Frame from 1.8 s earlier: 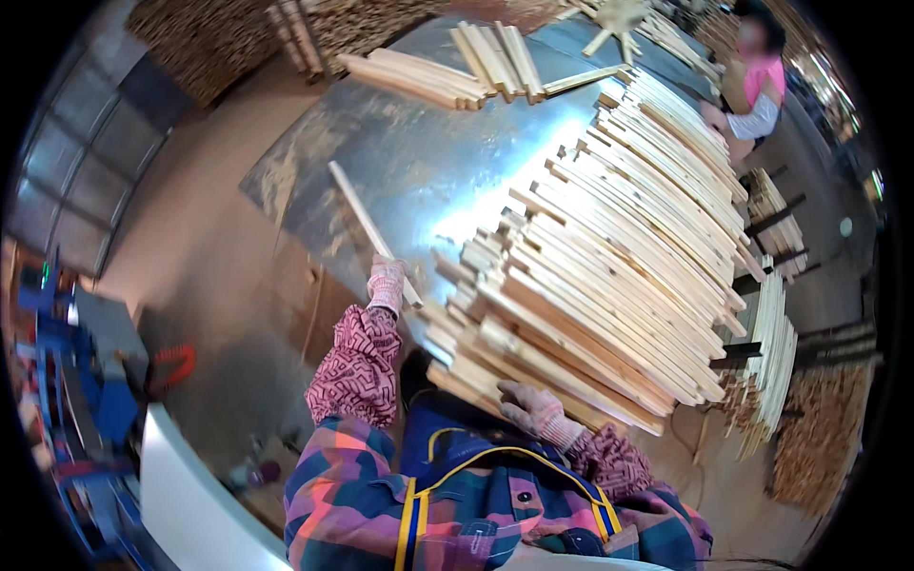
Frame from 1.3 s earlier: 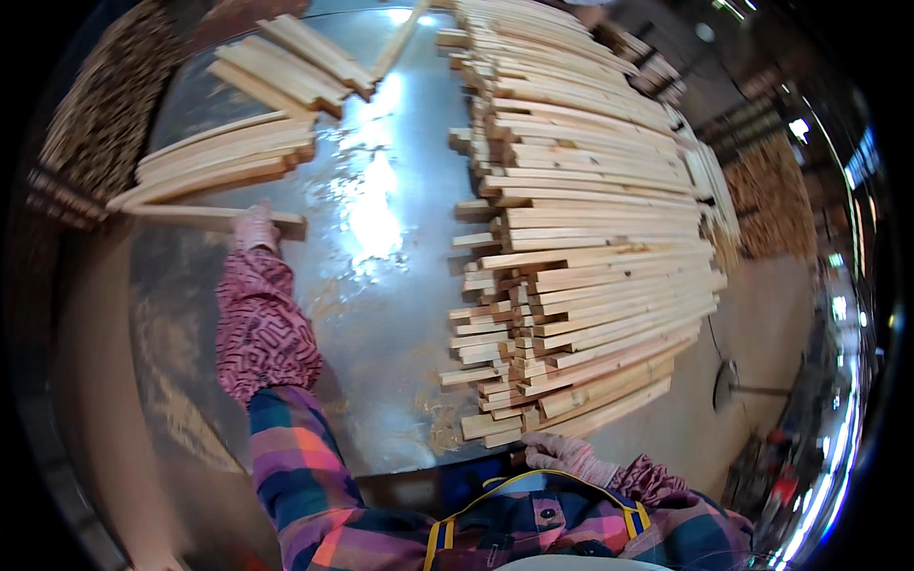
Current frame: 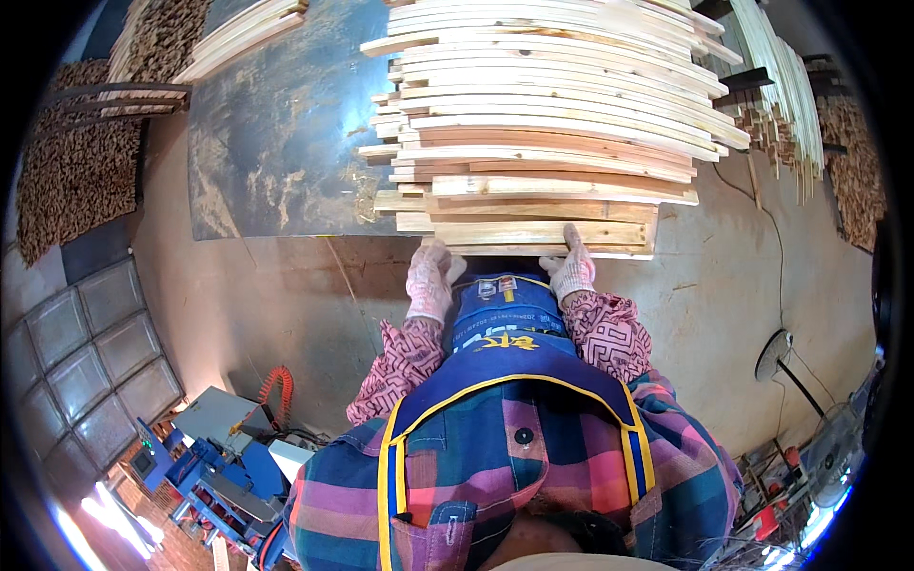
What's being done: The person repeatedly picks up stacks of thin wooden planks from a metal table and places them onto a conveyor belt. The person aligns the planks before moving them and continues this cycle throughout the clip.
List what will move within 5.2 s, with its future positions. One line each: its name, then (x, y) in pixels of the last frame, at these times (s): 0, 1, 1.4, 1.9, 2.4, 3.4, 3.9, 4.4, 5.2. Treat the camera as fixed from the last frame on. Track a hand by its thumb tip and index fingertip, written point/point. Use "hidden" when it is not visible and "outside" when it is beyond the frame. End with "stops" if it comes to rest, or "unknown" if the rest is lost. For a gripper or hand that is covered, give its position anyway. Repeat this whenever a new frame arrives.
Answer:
left hand: (436, 244)/(435, 241) (407, 201)/(408, 186) (487, 195)/(503, 171) (480, 176)/(505, 158) (477, 173)/(507, 151) (375, 100)/(362, 69) (376, 166)/(386, 152) (478, 276)/(485, 268) (496, 224)/(504, 225)
right hand: (557, 235)/(564, 232) (583, 228)/(581, 218) (577, 225)/(572, 219) (555, 222)/(563, 218) (563, 204)/(547, 226) (520, 232)/(574, 212) (561, 243)/(581, 229) (556, 232)/(552, 236) (749, 190)/(744, 184)

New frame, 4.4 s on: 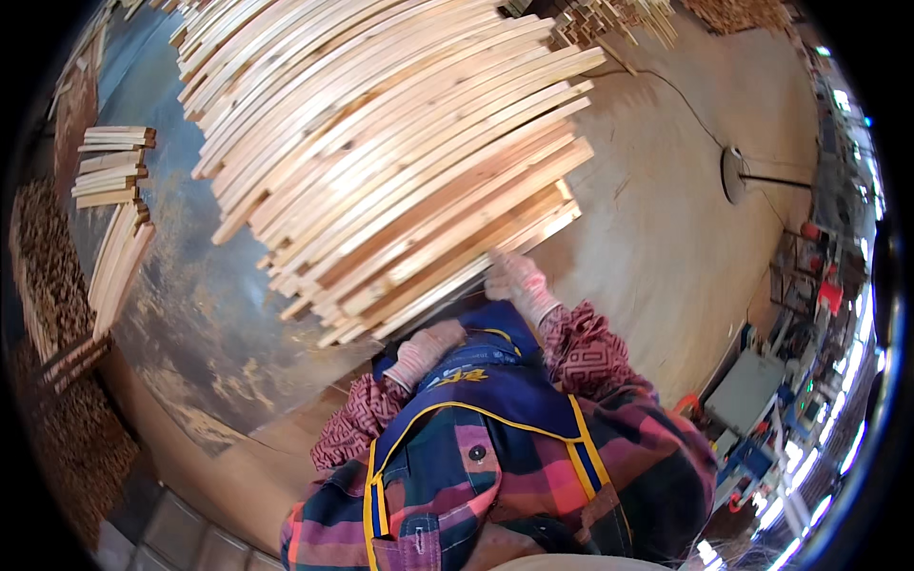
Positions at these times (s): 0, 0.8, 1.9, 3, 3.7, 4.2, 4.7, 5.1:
large stack of thin wooden planks: (407, 164) (407, 164) (407, 164) (368, 84) (368, 117) (341, 133) (338, 158) (275, 237)
left hand: (462, 345)/(461, 331) (442, 286)/(450, 282) (455, 269)/(451, 269) (449, 275)/(445, 266) (471, 294)/(470, 302) (331, 313)/(339, 334) (316, 311)/(322, 342) (257, 352)/(260, 374)
right hand: (496, 258)/(494, 259) (630, 87)/(622, 84) outside outside outside outside outside (411, 3)/(412, 11)

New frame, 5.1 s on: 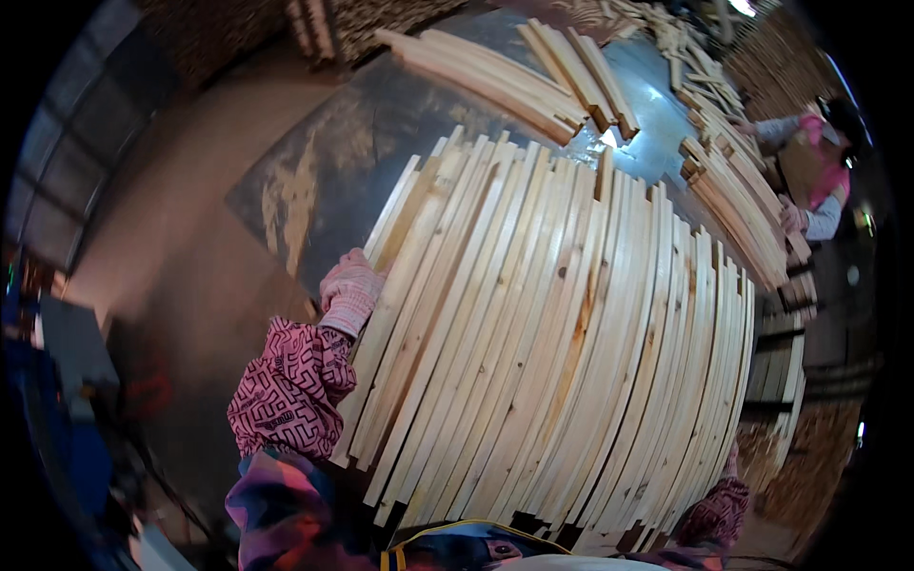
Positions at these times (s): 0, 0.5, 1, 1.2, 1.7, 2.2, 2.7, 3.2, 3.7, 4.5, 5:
large stack of thin wooden planks: (550, 335) (541, 310) (537, 301) (572, 328) (608, 336) stops
medium stack of thin wooden planks: (743, 200) (743, 200) (743, 200) (743, 200) (743, 200) (743, 200) (743, 200) (762, 213) (752, 249) (756, 336) (732, 436)
left hand: (387, 261)/(352, 254) (313, 201)/(310, 194) (280, 199)/(270, 189) (263, 188)/(241, 165) (682, 533)/(684, 507) (715, 441)/(713, 418) (754, 372)/(735, 361) (761, 248)/(748, 250) (739, 287)/(725, 287) (740, 356)/(719, 349) (707, 476)/(692, 464)
right hand: (707, 414)/(698, 407) (678, 421)/(669, 411) (652, 423)/(667, 406) (655, 412)/(652, 406) (668, 552)/(668, 532) (738, 467)/(728, 463) (786, 356)/(782, 347) (795, 231)/(791, 228) (790, 278)/(785, 269) (774, 326)/(768, 308) (760, 405)/(757, 388)

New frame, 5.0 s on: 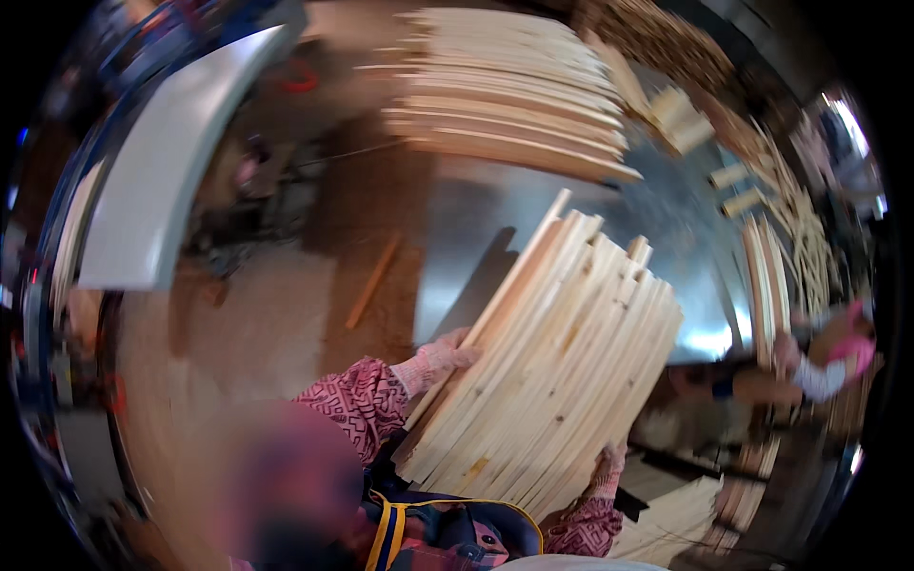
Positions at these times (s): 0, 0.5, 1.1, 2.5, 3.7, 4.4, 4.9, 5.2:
medium stack of thin wooden planks: (550, 364) (318, 292) (143, 239) (155, 228) stops
left hand: (481, 353)/(482, 340) (156, 355)/(185, 312) (93, 232)/(106, 226) (71, 236)/(79, 227) (84, 248)/(90, 233) (76, 256)/(78, 238) (68, 320)/(68, 288) (74, 319)/(70, 286)
right hand: (607, 441)/(617, 422) (464, 378)/(490, 342) (151, 220)/(167, 196) (68, 242)/(90, 236) (89, 252)/(96, 226) (93, 251)/(95, 230) (104, 240)/(108, 219) (98, 237)/(104, 221)

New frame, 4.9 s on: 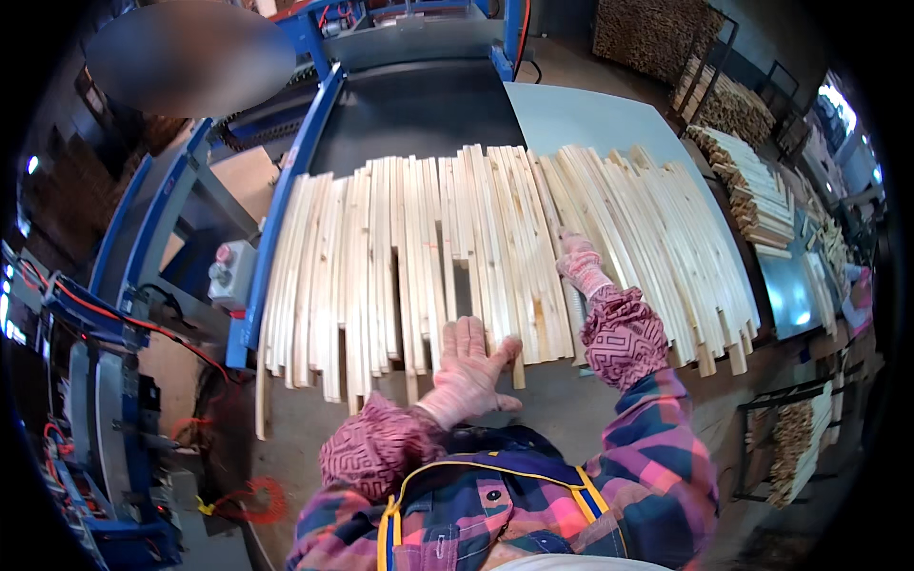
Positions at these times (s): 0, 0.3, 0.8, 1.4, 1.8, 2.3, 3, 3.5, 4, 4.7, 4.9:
medium stack of thin wooden planks: (657, 250) (657, 250) (657, 250) (657, 250) (657, 250) (657, 250) (657, 250) (661, 249) (636, 259) (640, 268) (654, 266)
flat layer of thin wooden planks: (507, 257) (512, 254) (513, 254) (507, 254) (516, 259) (501, 255) (476, 93) stops
left hand: (508, 398)/(504, 337) (533, 388)/(535, 330) (513, 402)/(504, 348) (377, 364)/(343, 317) (385, 372)/(354, 325) (410, 350)/(387, 301) (244, 278)/(224, 266) (249, 274)/(221, 258) (594, 306)/(573, 262) (580, 266)/(545, 248) (576, 262)/(539, 240)
right hand: (564, 258)/(563, 229) (555, 250)/(562, 229) (549, 237)/(559, 233) (567, 245)/(579, 244) (553, 257)/(564, 256) (552, 270)/(558, 275) (597, 280)/(599, 274) (614, 286)/(634, 253) (735, 272)/(746, 257) (698, 254)/(701, 256) (695, 274)/(695, 263)

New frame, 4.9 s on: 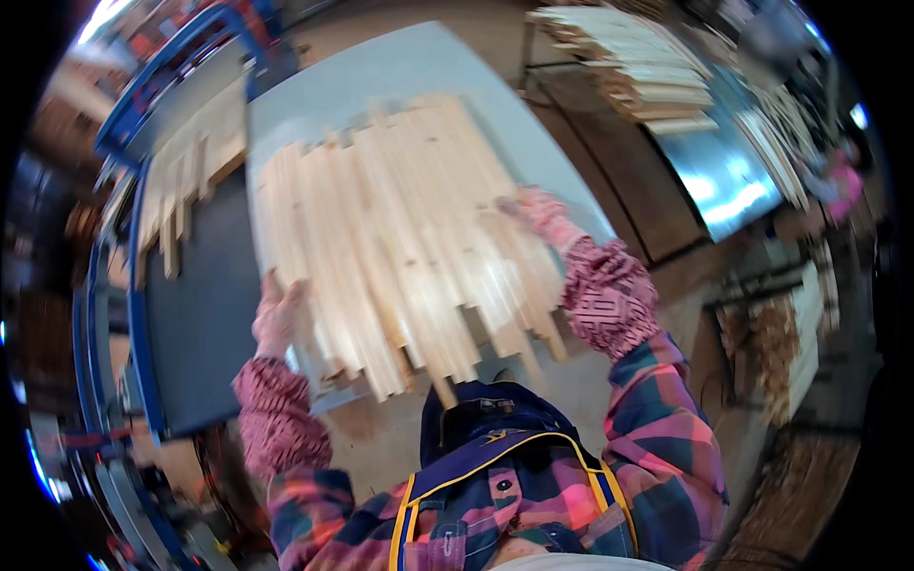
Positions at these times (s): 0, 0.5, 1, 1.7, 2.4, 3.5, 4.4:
medium stack of thin wooden planks: (407, 243) (464, 230) (464, 230) hidden hidden hidden hidden
small bunch of wooden planks: hidden hidden (789, 167) (789, 167) (784, 133) (816, 276) (807, 339)
bundle of pale wooden slats: hidden (796, 323) (796, 323) (796, 323) (796, 323) (796, 323) (793, 305)
left hand: (300, 286)/(273, 275) (502, 184)/(482, 130) (745, 251)/(737, 228) (744, 190)/(731, 176) (784, 156)/(770, 132) (823, 267)/(830, 269) (788, 274)/(787, 259)
right hand: (497, 219)/(508, 198) (674, 303)/(666, 299) (741, 301)/(734, 301) (783, 190)/(788, 186) (787, 151)/(781, 146) (816, 287)/(807, 281) (805, 340)/(808, 346)

